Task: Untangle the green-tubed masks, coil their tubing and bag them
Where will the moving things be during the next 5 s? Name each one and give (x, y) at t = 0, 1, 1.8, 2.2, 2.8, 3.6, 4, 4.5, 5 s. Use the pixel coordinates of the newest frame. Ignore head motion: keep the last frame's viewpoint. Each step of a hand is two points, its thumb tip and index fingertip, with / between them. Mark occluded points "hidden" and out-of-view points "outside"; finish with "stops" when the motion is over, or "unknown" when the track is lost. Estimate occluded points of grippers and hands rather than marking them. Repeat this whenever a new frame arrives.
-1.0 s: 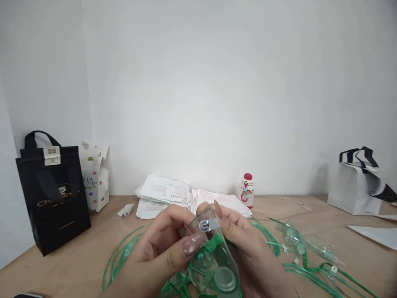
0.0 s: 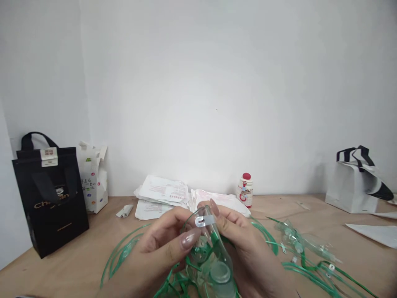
clear oxygen mask with green strap: (210, 250) (212, 240) (194, 237) (189, 237) (203, 239) (182, 248) (185, 243) (186, 249) (191, 249)
left hand: (196, 228)/(198, 231) (183, 205)/(197, 215) (191, 221)/(183, 237) (185, 213)/(181, 234) (188, 204)/(197, 214) (176, 213)/(182, 235) (177, 212)/(179, 240) (175, 225)/(189, 234) (181, 225)/(190, 249)
right hand: (209, 200)/(206, 225) (211, 197)/(203, 210) (208, 206)/(206, 225) (198, 206)/(196, 223) (209, 209)/(210, 221) (192, 219)/(203, 232) (196, 216)/(204, 228) (195, 224)/(210, 236) (200, 222)/(204, 233)

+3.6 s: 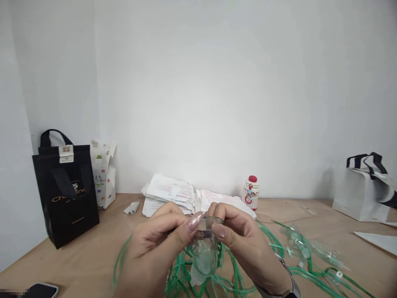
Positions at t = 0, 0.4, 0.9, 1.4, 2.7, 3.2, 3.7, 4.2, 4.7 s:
clear oxygen mask with green strap: (204, 248) (206, 244) (209, 250) (214, 250) (215, 254) (222, 252) (218, 255) stops
left hand: (198, 215)/(203, 236) (199, 214)/(201, 241) (198, 227)/(211, 235) (205, 227)/(213, 249) (215, 232)/(212, 246) (212, 225)/(215, 242) (210, 225)/(215, 248) (215, 223)/(220, 236) (215, 226)/(216, 243)
right hand: (213, 221)/(221, 234) (216, 219)/(223, 230) (216, 227)/(230, 238) (221, 224)/(224, 235) (221, 228)/(218, 240) (226, 224)/(226, 238) (223, 230)/(223, 239) (225, 230)/(227, 241) (222, 221)/(223, 235)

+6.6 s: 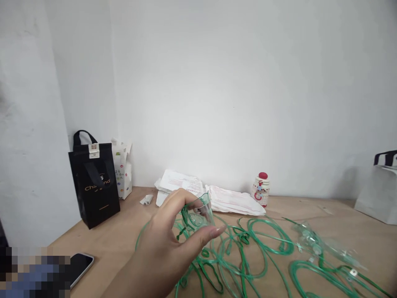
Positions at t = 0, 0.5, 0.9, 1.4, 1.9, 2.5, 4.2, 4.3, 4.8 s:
clear oxygen mask with green strap: (198, 215) (208, 220) (212, 224) (213, 226) (206, 209) (222, 195) (206, 199) (206, 200) (194, 189)
large coil of green tubing: (323, 281) (323, 281) (323, 281) (323, 281) (323, 281) (323, 281) (323, 281) (340, 275) (309, 238)
left hand: (214, 221)/(204, 217) (227, 226)/(213, 219) (231, 227)/(219, 222) (229, 222)/(224, 222) (215, 207)/(208, 207) (186, 181)/(180, 164) (219, 211)/(208, 204) (218, 211)/(209, 204) (205, 197)/(195, 193)

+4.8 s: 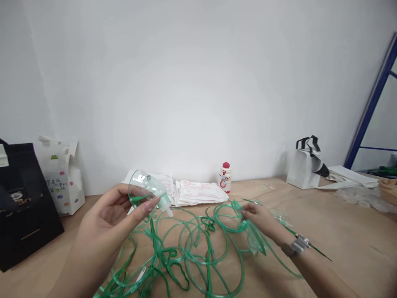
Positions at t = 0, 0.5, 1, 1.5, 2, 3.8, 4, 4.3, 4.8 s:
clear oxygen mask with green strap: (148, 190) (137, 187) (152, 191) (148, 253) (138, 247) stops
large coil of green tubing: (248, 228) (217, 163) (204, 170) (205, 169) (177, 208) hidden hidden (121, 182) (134, 184)
small coil of green tubing: (230, 218) (230, 217) (227, 213) (228, 214) (220, 228) (231, 215) stops
left hand: (155, 199)/(144, 196) (140, 191)/(131, 188) (152, 195)/(151, 195) (161, 236)/(158, 227) (150, 188)/(166, 197) unknown
right hand: (242, 211)/(240, 215) (232, 157)/(228, 151) (225, 161)/(219, 154) (226, 161)/(222, 155) (195, 182)/(188, 181) (284, 155)/(282, 153) (260, 155)/(255, 151) (210, 177)/(210, 170) (182, 182)/(163, 188)

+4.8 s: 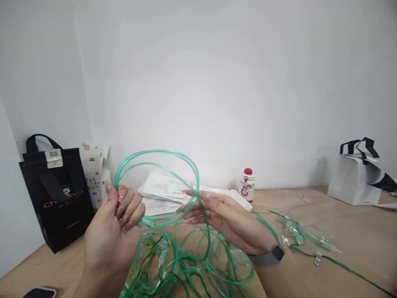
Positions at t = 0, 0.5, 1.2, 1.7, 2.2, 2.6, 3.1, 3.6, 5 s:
large coil of green tubing: (156, 188) (185, 195) (222, 186) (218, 184) (208, 185) (184, 192) (176, 231) (180, 234) (195, 235)
left hand: (118, 185)/(121, 198) (162, 200)/(166, 195) (185, 197)/(192, 201) (207, 216)/(214, 235) (210, 232)/(229, 236) (187, 222)/(193, 191) (173, 191)/(171, 203) (163, 211)/(164, 216) (176, 193)/(179, 219)
right hand: (204, 189)/(185, 194) (215, 178)/(210, 181) (259, 167)/(248, 168) (257, 168)/(240, 168) (245, 177)/(227, 174) (217, 195)/(200, 195) (194, 292)/(168, 279) (220, 185)/(209, 176) (200, 189)/(189, 186)

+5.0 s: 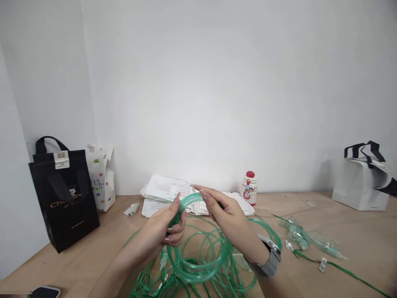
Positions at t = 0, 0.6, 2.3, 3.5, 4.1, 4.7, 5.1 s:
clear oxygen mask with green strap: (164, 260) hidden (160, 206) (166, 193) (159, 194) stops
large coil of green tubing: (198, 237) (200, 249) (206, 213) (201, 205) (203, 208) (198, 211) (193, 212)
left hand: (180, 195)/(183, 221) (188, 201)/(188, 234) (173, 201)/(169, 209) (163, 187)/(168, 195) (145, 183)/(155, 198) (141, 184)/(151, 200) (142, 183)/(149, 198)
right hand: (204, 191)/(192, 188) (195, 201)/(191, 217) (219, 184)/(218, 193) (214, 185)/(212, 197) (216, 187)/(214, 200) (214, 194)/(214, 205) (213, 196)/(212, 206)

